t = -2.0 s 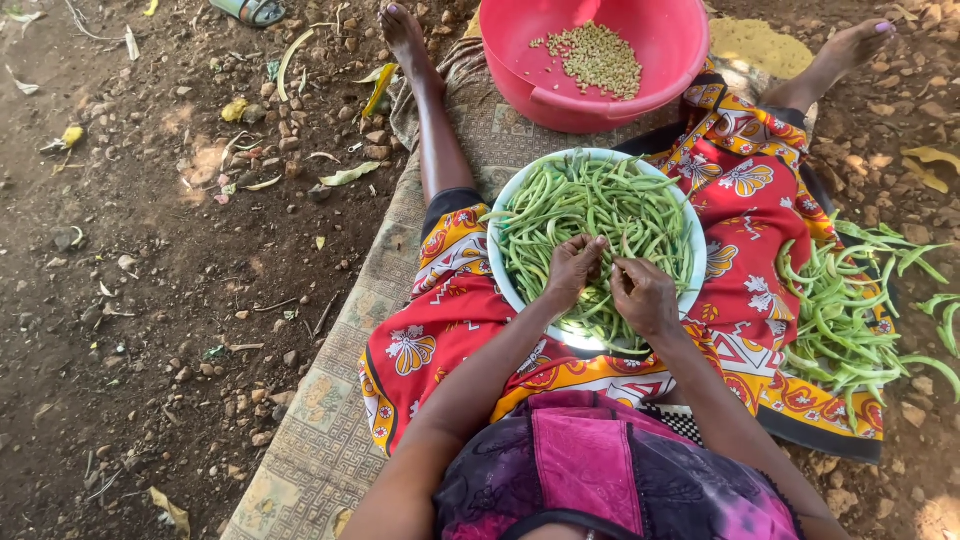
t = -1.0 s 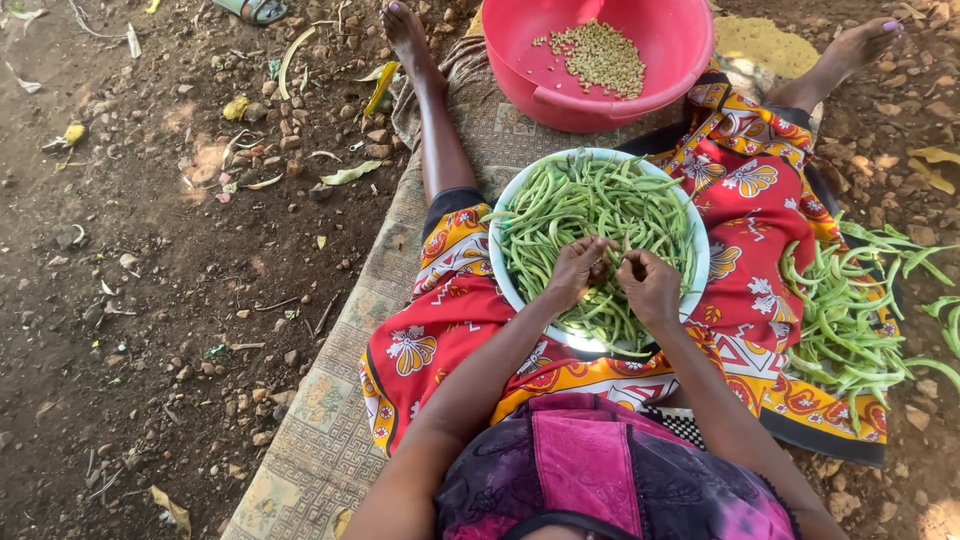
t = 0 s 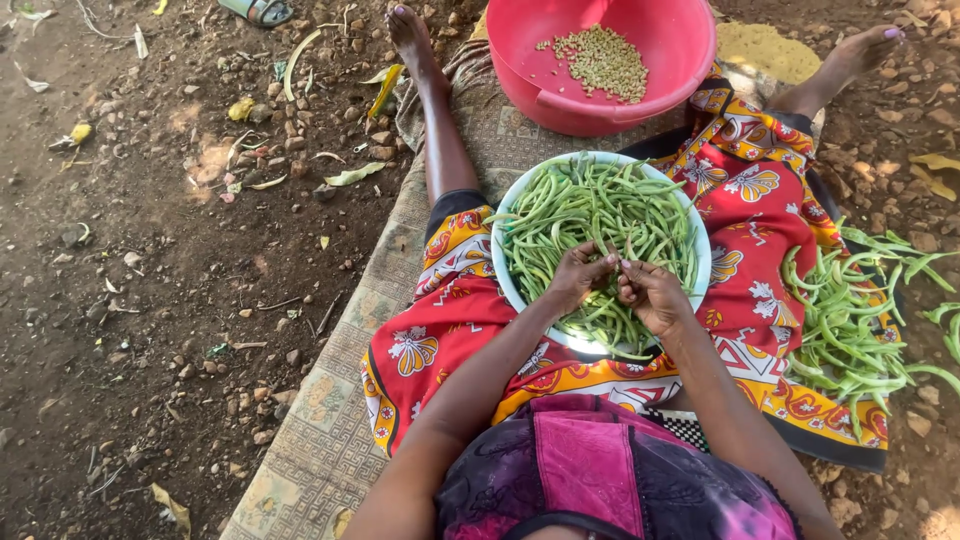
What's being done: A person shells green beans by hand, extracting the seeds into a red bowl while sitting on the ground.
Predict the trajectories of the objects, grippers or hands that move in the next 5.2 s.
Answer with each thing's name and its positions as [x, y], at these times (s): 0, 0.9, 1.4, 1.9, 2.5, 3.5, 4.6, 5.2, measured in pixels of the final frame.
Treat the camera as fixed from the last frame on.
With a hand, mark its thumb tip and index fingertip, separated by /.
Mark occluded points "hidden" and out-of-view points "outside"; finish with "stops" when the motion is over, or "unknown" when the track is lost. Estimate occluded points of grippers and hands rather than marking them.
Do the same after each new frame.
green bean pod: [617, 264] [606, 252] [629, 254] [619, 258] [623, 255] [621, 253] [629, 253] [688, 249]
right hand: [624, 260]/[624, 268] [624, 256]/[621, 246] [647, 246]/[643, 246] [633, 256]/[628, 259] [639, 246]/[635, 245] [635, 256]/[630, 258] [639, 253]/[635, 258] [672, 240]/[672, 233]

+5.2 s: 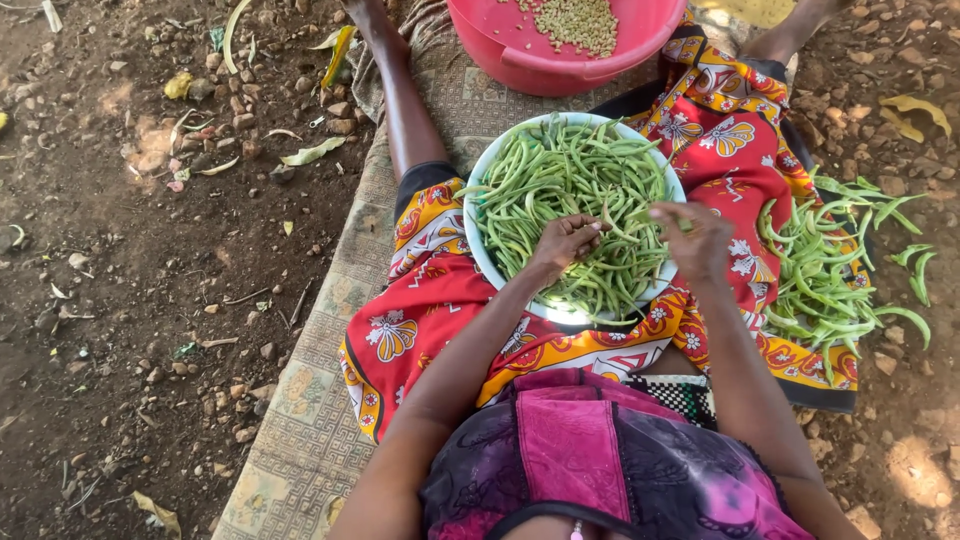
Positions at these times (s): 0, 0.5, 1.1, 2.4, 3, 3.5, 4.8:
green bean pod: hidden hidden [612, 207] [586, 226] [583, 224] stops
left hand: [596, 225]/[604, 228] [591, 221]/[599, 223] [576, 207]/[583, 198] [575, 210]/[587, 222] [588, 223]/[580, 236] [582, 228]/[587, 233] [584, 225]/[589, 224]
right hand: [652, 208]/[651, 200] [642, 169]/[647, 158] [618, 185]/[612, 195] [595, 234]/[590, 238] [604, 222]/[601, 227] [592, 218]/[587, 211] [596, 217]/[591, 212]

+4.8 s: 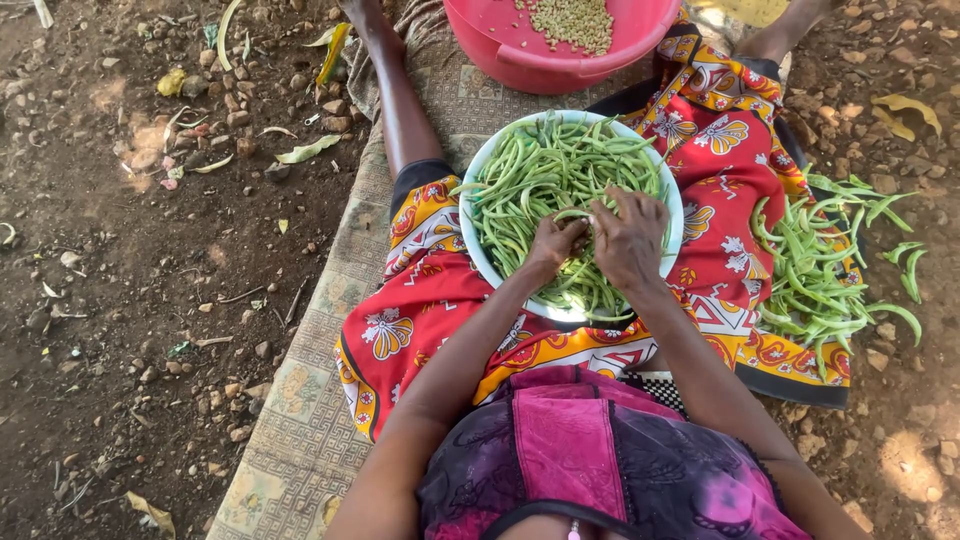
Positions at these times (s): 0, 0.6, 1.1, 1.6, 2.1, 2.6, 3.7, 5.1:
green bean pod: [579, 214] [588, 221] [589, 218] [584, 215] [586, 213] [588, 216] [735, 188] hidden
left hand: [583, 219]/[587, 219] [566, 202]/[582, 222] [587, 215]/[581, 218] [582, 212]/[588, 212] [575, 203]/[586, 209] [584, 208]/[585, 212] [569, 209]/[586, 213] [523, 5]/[532, 15]
right hand: [594, 211]/[590, 207] [603, 207]/[601, 200] [594, 216]/[593, 224] [594, 210]/[593, 208] [598, 211]/[599, 209] [604, 211]/[599, 215] [757, 183]/[747, 183] [603, 196]/[599, 183]

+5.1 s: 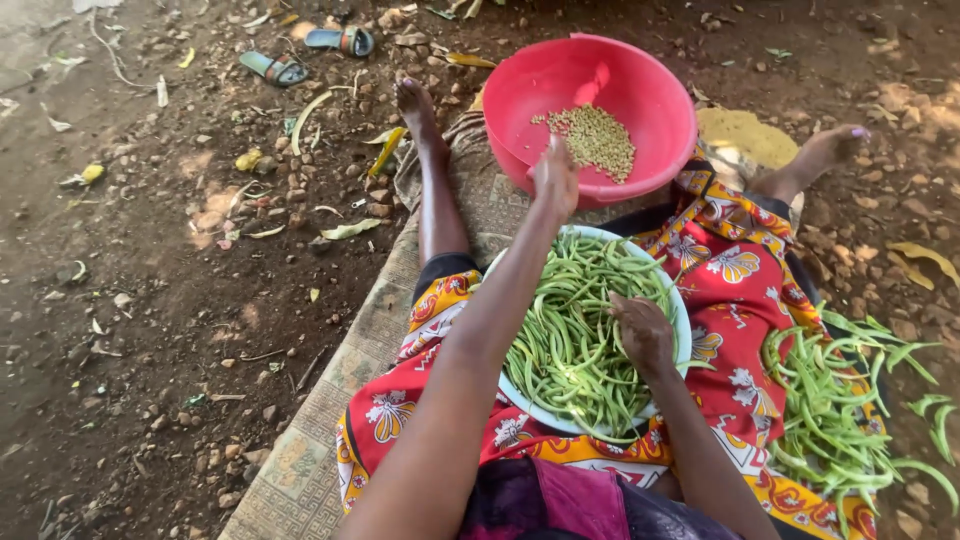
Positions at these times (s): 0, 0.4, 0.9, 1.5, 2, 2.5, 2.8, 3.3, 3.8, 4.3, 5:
green bean pod: hidden [597, 303] [592, 318] [594, 317] [600, 320] [602, 317] [608, 318] [596, 307] [597, 314] [606, 317] [613, 319]
left hand: [551, 138]/[558, 147] [595, 289]/[592, 274] [592, 304]/[586, 309] [590, 300]/[581, 311] [605, 307]/[590, 317] [600, 303]/[595, 318] [605, 315]/[599, 318] [591, 304]/[603, 295] [591, 298]/[593, 304] [607, 311]/[599, 313] [605, 315]/[612, 313]
right hand: [614, 306]/[610, 294] [615, 302]/[601, 305] [600, 322]/[596, 325] [599, 320]/[598, 319] [603, 325]/[597, 330] [613, 318]/[606, 324] [621, 318]/[611, 324] [606, 314]/[606, 308] [607, 313]/[601, 317] [611, 317]/[604, 324] [625, 312]/[617, 324]

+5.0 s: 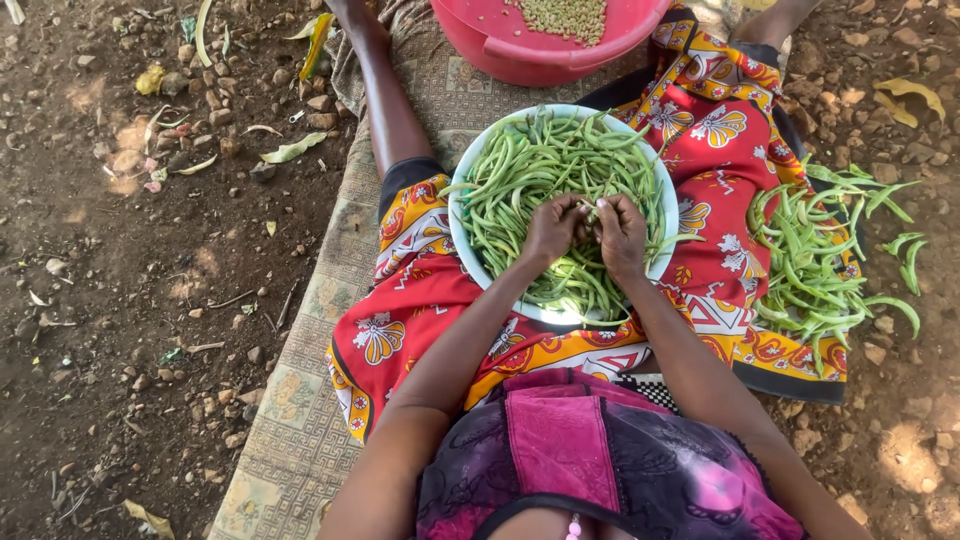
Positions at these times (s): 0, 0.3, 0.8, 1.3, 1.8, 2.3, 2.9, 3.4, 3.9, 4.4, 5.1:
green bean pod: [593, 210] [634, 184] hidden hidden hidden hidden hidden hidden hidden hidden hidden
left hand: [584, 207]/[592, 205] [564, 196]/[580, 189] [565, 194]/[580, 190] [563, 190]/[575, 185] [570, 191]/[572, 194] [576, 197]/[573, 199] [585, 200]/[581, 202] [580, 204]/[586, 204] [573, 197]/[583, 197] [569, 190]/[566, 201] [572, 193]/[570, 205]
right hand: [605, 200]/[598, 214] [642, 180]/[635, 189] [708, 189]/[710, 174] [699, 228]/[690, 220] [585, 212]/[576, 209] [590, 212]/[584, 214] [586, 214]/[581, 208] [600, 209]/[593, 210] [604, 195]/[597, 188] [585, 213]/[587, 215] [583, 215]/[584, 215]

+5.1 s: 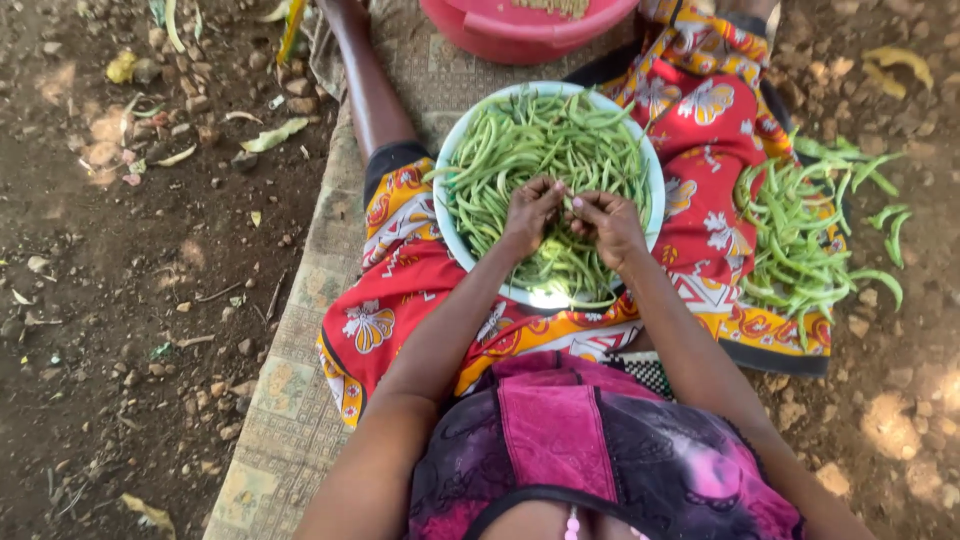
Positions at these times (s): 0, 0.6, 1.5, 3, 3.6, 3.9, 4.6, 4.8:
green bean pod: [567, 201] [575, 198] [710, 153] hidden hidden hidden hidden hidden
green bean pod: hidden hidden hidden hidden hidden [586, 196] [562, 201] [563, 203]
right hand: [575, 202]/[576, 201] [587, 193]/[580, 201] [731, 161]/[726, 152] [808, 142]/[791, 153] [583, 205]/[585, 206] [599, 190]/[586, 190] [563, 198]/[574, 186] [562, 212]/[573, 198]

